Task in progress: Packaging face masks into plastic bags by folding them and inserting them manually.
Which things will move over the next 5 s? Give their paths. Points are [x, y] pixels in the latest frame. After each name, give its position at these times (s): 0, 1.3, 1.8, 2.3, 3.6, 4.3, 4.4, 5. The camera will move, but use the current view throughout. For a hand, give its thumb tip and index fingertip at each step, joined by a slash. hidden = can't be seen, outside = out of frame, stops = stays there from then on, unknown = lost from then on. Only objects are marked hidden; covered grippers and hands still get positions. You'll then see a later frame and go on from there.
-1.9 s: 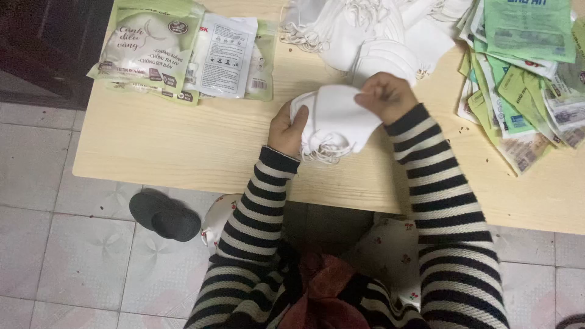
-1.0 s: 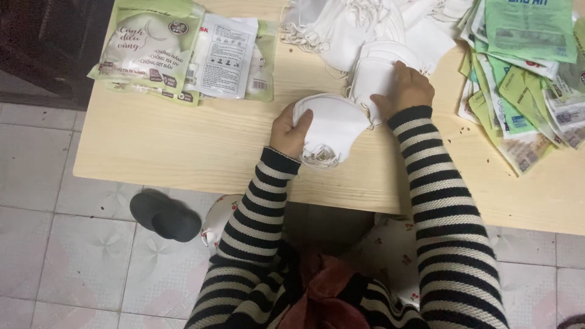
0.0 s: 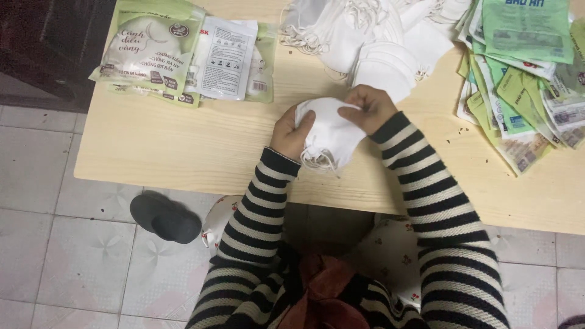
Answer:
stack of white face masks: [327, 131] [334, 124] [333, 144] [330, 124] [322, 136] stops
left hand: [314, 113]/[313, 102] [305, 100]/[316, 102] [285, 100]/[290, 97] [320, 112]/[309, 87] [319, 84]/[354, 118] [310, 91]/[340, 111] [313, 94]/[340, 113] [311, 98]/[335, 112]
right hand: [339, 111]/[345, 105] [335, 140]/[340, 123] [340, 138]/[345, 119] [370, 116]/[364, 94] [342, 137]/[337, 116] [335, 142]/[328, 129] [328, 154]/[328, 128] [335, 144]/[330, 133]

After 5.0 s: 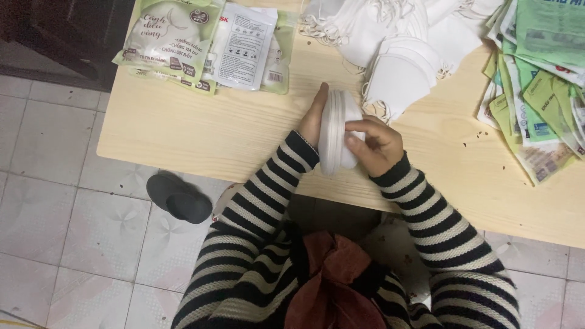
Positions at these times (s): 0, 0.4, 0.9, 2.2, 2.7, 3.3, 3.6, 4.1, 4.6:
left hand: [327, 89]/[350, 105] [331, 85]/[354, 99] [330, 83]/[354, 91] [334, 83]/[347, 89] [339, 86]/[341, 87] [340, 83]/[346, 87] [345, 84]/[354, 89] [345, 81]/[349, 85] [341, 86]/[345, 87]
right hand: [347, 138]/[343, 126] [352, 128]/[357, 102] [341, 140]/[346, 116] [351, 132]/[351, 111] [352, 135]/[352, 118] [345, 142]/[350, 117] [354, 132]/[354, 111] [358, 125]/[356, 105] [351, 133]/[360, 103]

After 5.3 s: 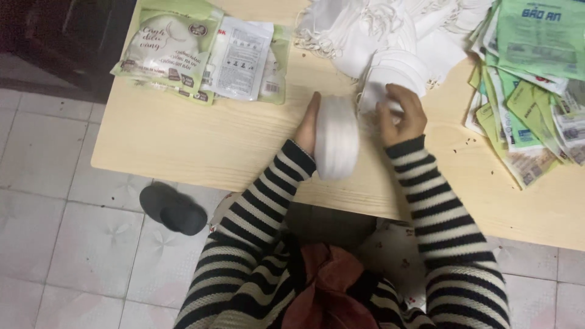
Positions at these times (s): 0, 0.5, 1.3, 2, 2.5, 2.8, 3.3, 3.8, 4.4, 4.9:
stack of white face masks: [336, 137] [320, 132] [322, 132] [322, 132] [327, 123] [320, 127] [341, 141] [356, 115] [351, 130] [305, 89]
left hand: [325, 86]/[350, 99] [327, 75]/[349, 89] [331, 74]/[348, 86] [334, 73]/[344, 82] [333, 81]/[341, 87] [332, 81]/[340, 85] [359, 136]/[340, 105] [357, 147]/[333, 87] [349, 130]/[338, 107] [318, 111]/[314, 104]
right hand: [379, 102]/[390, 86] [386, 102]/[405, 77] [385, 102]/[393, 86] [389, 101]/[390, 85] [351, 135]/[338, 123] [335, 151]/[329, 137] [340, 155]/[345, 114] [359, 138]/[364, 120] [360, 135]/[365, 114] [488, 82]/[513, 52]

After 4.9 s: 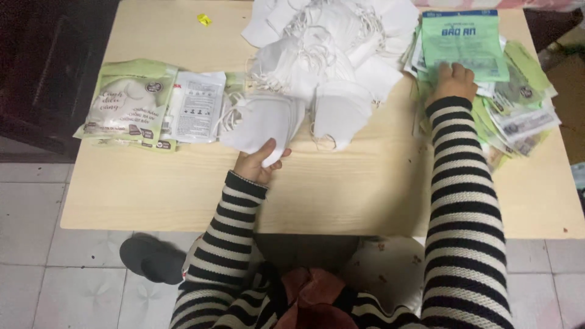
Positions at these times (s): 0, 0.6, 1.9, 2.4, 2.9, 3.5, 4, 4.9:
stack of white face masks: [261, 124] [250, 121] [347, 177] [384, 152] [325, 184] [318, 179] [313, 199] hidden
green Bao An plastic bag: [463, 46] [456, 48] [299, 174] [303, 173] [291, 180] [275, 191] [272, 194] [286, 208]
left hand: [276, 143]/[273, 136] [264, 138]/[263, 129] [340, 201]/[330, 173] [342, 182]/[331, 155] [319, 184]/[314, 171] [291, 180]/[290, 167] [299, 197]/[292, 167] [269, 197]/[259, 176]
right hand: [430, 95]/[444, 66] [439, 83]/[452, 72] [350, 185]/[354, 166] [388, 158]/[401, 149] [330, 188]/[326, 168] [319, 186]/[321, 165] [308, 193]/[311, 169] [283, 197]/[283, 168]

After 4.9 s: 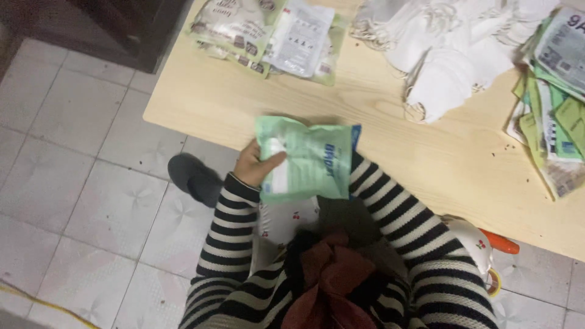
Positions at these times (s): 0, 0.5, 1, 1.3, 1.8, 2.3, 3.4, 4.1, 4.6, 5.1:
green Bao An plastic bag: [306, 160] [209, 97] [120, 135] stops
small stack of white face masks: hidden hidden hidden [334, 86] [324, 103] [332, 100] [283, 105] [314, 95] [322, 102] [322, 99]
white folded face mask: hidden hidden hidden hidden hidden hidden [335, 95] [361, 94] [329, 102] hidden
left hand: [287, 154]/[278, 133] [202, 108]/[152, 119] [235, 107]/[200, 88] [289, 112]/[287, 103] [284, 102]/[286, 98] [301, 80]/[301, 73] [284, 81]/[288, 70] [295, 77]/[300, 68] [302, 80]/[312, 72] [296, 79]/[301, 71]
right hand: [300, 155]/[302, 126] [368, 123]/[367, 107] [370, 103]/[373, 96] [347, 89]/[353, 71] [336, 97]/[342, 94] [355, 80]/[358, 77] [343, 98]/[356, 76] [372, 76]/[376, 69] [336, 87]/[340, 86] [362, 76]/[373, 60]

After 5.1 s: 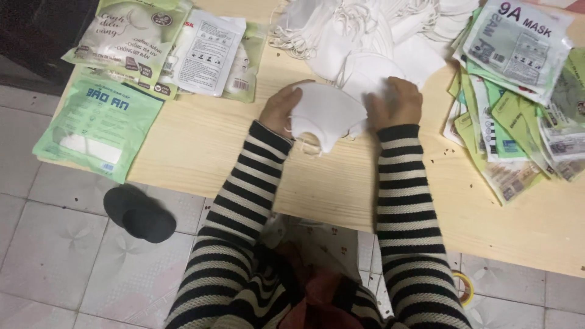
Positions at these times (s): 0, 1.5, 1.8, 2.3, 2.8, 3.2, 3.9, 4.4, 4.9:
small stack of white face masks: [326, 113] [326, 121] [328, 119] [327, 117] [326, 117] [324, 116] [327, 123] [332, 128] [328, 122]
white folded face mask: [373, 80] [328, 123] hidden hidden hidden hidden hidden hidden hidden
white folded face mask: hidden [371, 76] [371, 76] [369, 80] [378, 93] [393, 85] [333, 120] hidden hidden
white folded face mask: hidden hidden hidden hidden hidden hidden [373, 78] [375, 84] [385, 92]
left hand: [301, 88]/[307, 80] [312, 95]/[318, 86] [310, 95]/[321, 90] [308, 91]/[313, 84] [307, 92]/[312, 83] [306, 93]/[314, 86] [311, 91]/[321, 86] [314, 99]/[319, 91] [309, 97]/[314, 89]
right hand: [373, 94]/[387, 78] [338, 104]/[342, 99] [372, 85]/[405, 53] [385, 83]/[395, 71] [401, 90]/[407, 83] [426, 81]/[431, 82] [347, 108]/[350, 104] [377, 98]/[400, 76] [406, 82]/[411, 80]

